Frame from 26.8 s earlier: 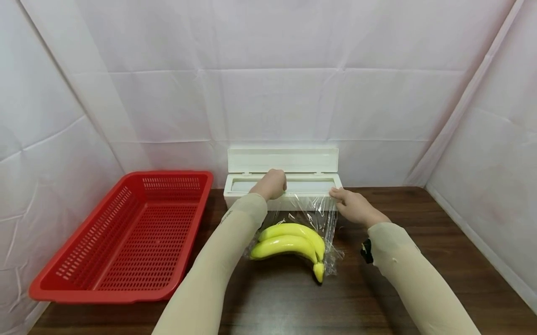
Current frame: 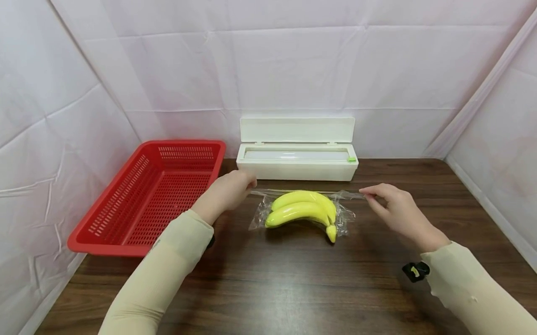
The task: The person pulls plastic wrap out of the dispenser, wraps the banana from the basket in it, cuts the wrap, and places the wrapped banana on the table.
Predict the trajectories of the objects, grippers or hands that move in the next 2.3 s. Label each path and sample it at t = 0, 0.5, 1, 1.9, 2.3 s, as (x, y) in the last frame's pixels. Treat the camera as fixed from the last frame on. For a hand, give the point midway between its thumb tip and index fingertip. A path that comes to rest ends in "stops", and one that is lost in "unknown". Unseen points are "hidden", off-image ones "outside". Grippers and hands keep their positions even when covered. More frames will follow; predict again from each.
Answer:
left hand: (255, 189) (251, 204) (251, 213) (255, 222) (259, 222)
right hand: (362, 194) (360, 206) (357, 216) (350, 221) (349, 220)

